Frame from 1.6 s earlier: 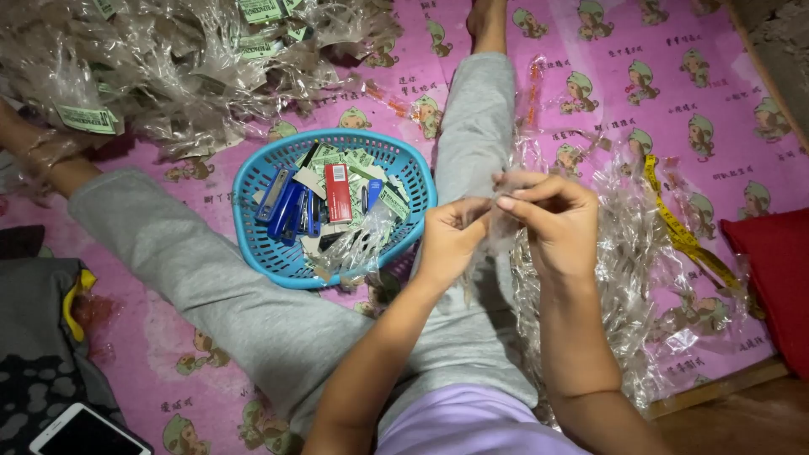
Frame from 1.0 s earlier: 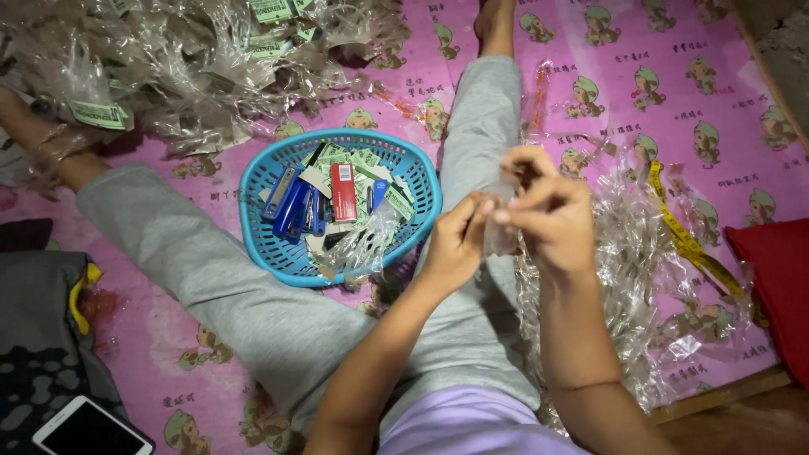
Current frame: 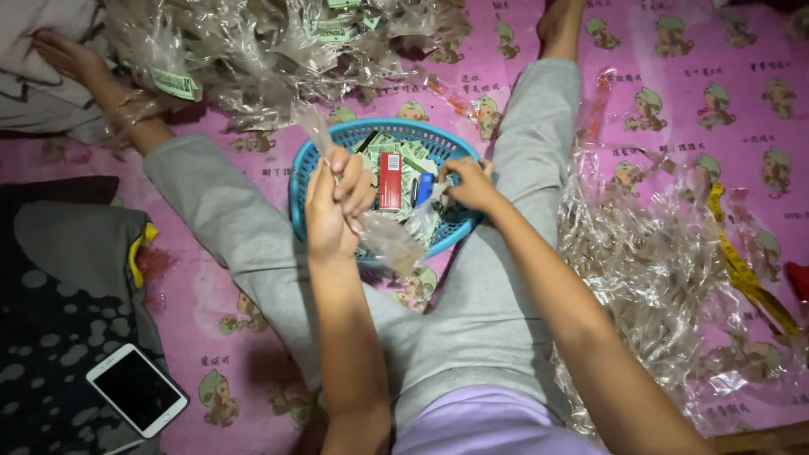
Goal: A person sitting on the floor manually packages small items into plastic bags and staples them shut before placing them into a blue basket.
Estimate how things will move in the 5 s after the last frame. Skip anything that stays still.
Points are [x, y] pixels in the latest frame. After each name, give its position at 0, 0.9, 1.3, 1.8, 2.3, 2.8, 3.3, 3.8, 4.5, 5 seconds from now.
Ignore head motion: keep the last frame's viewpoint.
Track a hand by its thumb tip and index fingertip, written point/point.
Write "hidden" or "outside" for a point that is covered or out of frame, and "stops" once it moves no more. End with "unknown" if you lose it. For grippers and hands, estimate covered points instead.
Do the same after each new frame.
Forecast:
blue stapler: [423, 190] hidden hidden hidden [423, 185] [485, 132] [480, 134] [475, 150] [433, 198] [433, 199]
small clear plastic packet: [326, 152] [395, 215] [390, 209] [398, 199] [379, 171] [415, 181] [432, 188] [429, 221] hidden hidden
bunch of clear packets with green label: [407, 230] [393, 227] [387, 221] [391, 200] [378, 169] [412, 183] [427, 192] [431, 221] hidden hidden
left hand: [324, 155]/[336, 169] [393, 159]/[397, 157] [357, 167]/[388, 166] [420, 158]/[408, 184] [392, 171]/[386, 163] [420, 171]/[421, 162] [443, 172]/[434, 192] [432, 189]/[426, 192] [315, 98]/[316, 104] [353, 139]/[353, 143]
right hand: [440, 192]/[440, 180] [420, 143]/[433, 137] [424, 132]/[443, 127] [411, 135]/[426, 126] [407, 197]/[437, 193] [485, 114]/[477, 115] [513, 95]/[464, 121] [480, 110]/[470, 133] [427, 193]/[441, 174] [559, 196]/[578, 181]

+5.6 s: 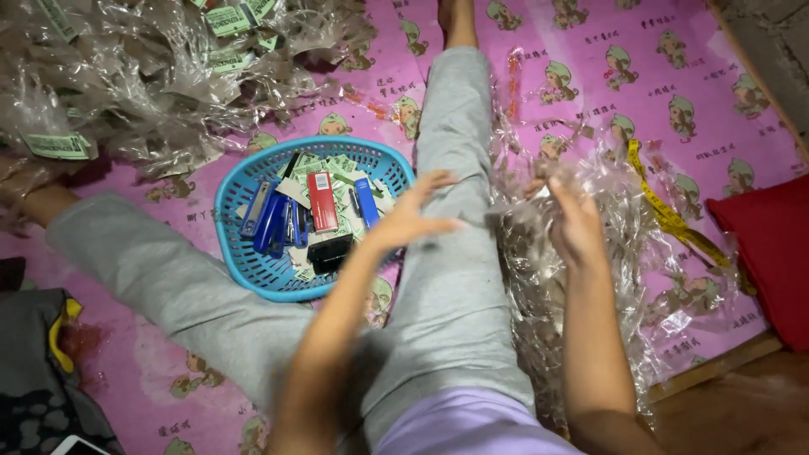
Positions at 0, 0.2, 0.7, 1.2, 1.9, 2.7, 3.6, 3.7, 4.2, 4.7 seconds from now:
clear plastic packet: [556, 190] [529, 201] [493, 242] [493, 225] [467, 230] [457, 232] [426, 229] [405, 214] [217, 234] [251, 231]
left hand: [461, 230]/[450, 174] [542, 251]/[535, 202] [504, 240]/[492, 259] [499, 215]/[499, 238] [489, 217]/[499, 222] [443, 205]/[470, 202] [401, 211]/[420, 187] [408, 202]/[419, 178] [202, 230]/[238, 233] [238, 229]/[266, 233]
right hand: [550, 186]/[546, 176] [521, 202]/[520, 192] [710, 165]/[711, 164] [559, 179]/[553, 176] [483, 184]/[494, 177] [473, 202]/[490, 189] [427, 180]/[441, 171] [394, 168]/[408, 153] [293, 197]/[301, 184] [297, 170]/[297, 167]

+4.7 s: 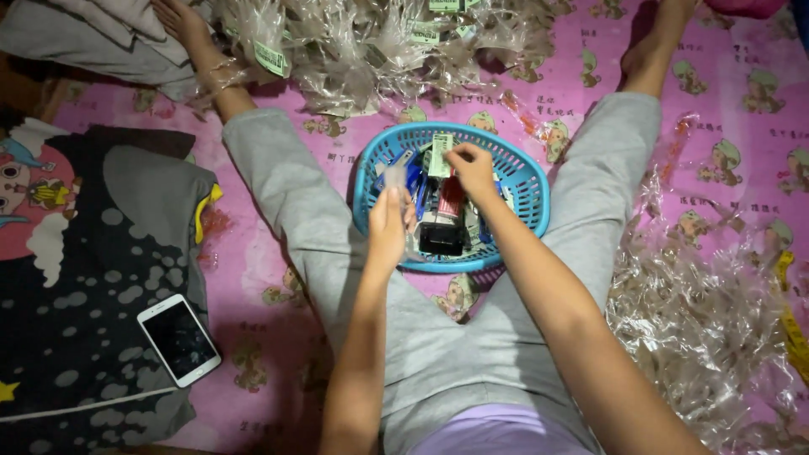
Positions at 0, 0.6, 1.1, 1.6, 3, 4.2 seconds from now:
small black stapler: [441, 238] [441, 238] [441, 238] [441, 238] [441, 238] [467, 195]
clear plastic packet: [399, 196] [443, 217] [450, 223] [443, 208] [423, 231] [429, 217]
green printed paper label: [440, 154] [458, 187] [465, 185] [461, 191] [430, 192] [439, 198]
left hand: [391, 190]/[410, 203] [430, 199]/[445, 192] [454, 196]/[458, 197] [446, 203]/[450, 202] [421, 203]/[413, 194] [428, 206]/[426, 197]
right hand: [442, 157]/[443, 154] [437, 191]/[448, 181] [454, 183]/[463, 179] [488, 189]/[503, 188] [484, 193]/[509, 183] [447, 194]/[462, 187]

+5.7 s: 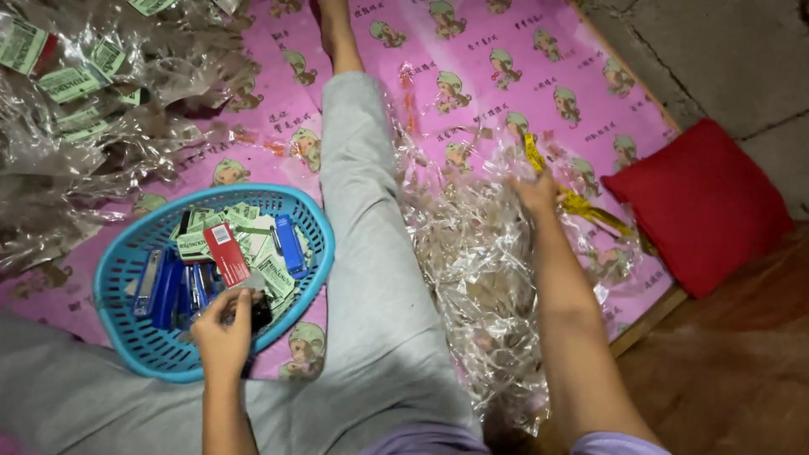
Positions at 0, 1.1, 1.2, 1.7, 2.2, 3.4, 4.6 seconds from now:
clear plastic packet: [247, 288] [212, 321] stops
small clear plastic packet: [516, 174] [459, 241] [466, 248] [406, 267] [407, 271] [431, 242] [447, 266]
left hand: [244, 293]/[254, 292] [473, 282]/[475, 264] [471, 270]/[459, 277] [429, 261]/[432, 267] [412, 241]/[432, 235] [420, 249]/[432, 259] [444, 253]/[460, 268]
right hand: [507, 177]/[541, 168] [462, 217]/[460, 228] [471, 189]/[471, 207] [463, 252]/[481, 221] [426, 238]/[444, 231] [452, 231]/[465, 227] [440, 270]/[450, 255]

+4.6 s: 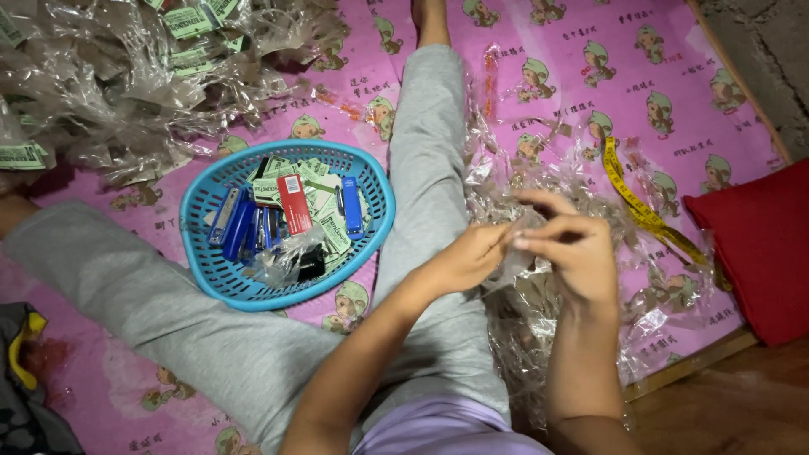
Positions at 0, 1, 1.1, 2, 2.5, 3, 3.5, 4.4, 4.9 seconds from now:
blue stapler: [351, 206] [351, 206] [351, 206] [351, 206] [351, 206] [357, 192] [334, 171] [335, 167] [347, 204]
clear plastic packet: [283, 258] [326, 245] [319, 252] [280, 278] [267, 254] [286, 250] [277, 245] [300, 226] [260, 239]
green printed paper label: [267, 191] hidden hidden [276, 185] [286, 182] [285, 204] [309, 213] [277, 183] [202, 198]
small clear plastic packet: [516, 246] [223, 264] [217, 269] [283, 240] [282, 242] [295, 242] [290, 237] [299, 223] [250, 233]
left hand: [513, 234]/[526, 252] [166, 236]/[191, 250] [145, 243]/[172, 257] [283, 190]/[282, 194] [278, 201]/[278, 202] [286, 211]/[285, 221] [298, 229]/[293, 223] [306, 238]/[306, 235] [226, 217]/[218, 211]
right hand: [510, 248]/[524, 235] [341, 227]/[328, 210] [338, 227]/[332, 219] [253, 205]/[289, 200] [283, 186]/[311, 163] [341, 199]/[369, 185] [316, 167]/[322, 153] [316, 161]/[325, 168] [517, 208]/[534, 183]

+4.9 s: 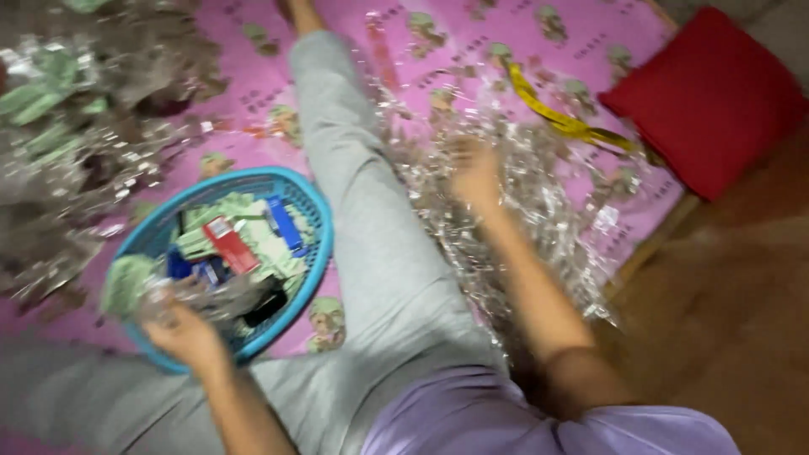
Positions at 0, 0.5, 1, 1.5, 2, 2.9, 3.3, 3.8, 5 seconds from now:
clear plastic packet: [209, 301] [211, 290] [202, 284] stops
green printed paper label: [126, 286] [144, 265] [169, 238] stops
small clear plastic packet: [196, 298] [199, 285] stops
clear packet with brown leaves: hidden hidden [555, 181] [488, 208] [411, 225] [389, 222] [388, 219] [388, 227] [396, 257]
left hand: [160, 295]/[150, 292] [164, 289]/[139, 292] [261, 250]/[242, 234] [478, 231]/[490, 231] [422, 212]/[437, 246] [400, 205]/[412, 202] [392, 209]/[415, 198] [388, 205]/[409, 198] [411, 244]/[399, 230]
right hand: [449, 170]/[456, 140] [546, 212]/[566, 206] [555, 176]/[552, 180] [494, 158]/[495, 156] [463, 222]/[461, 180] [440, 197]/[452, 170] [407, 190]/[414, 140] [411, 191]/[416, 154] [381, 264]/[394, 250]

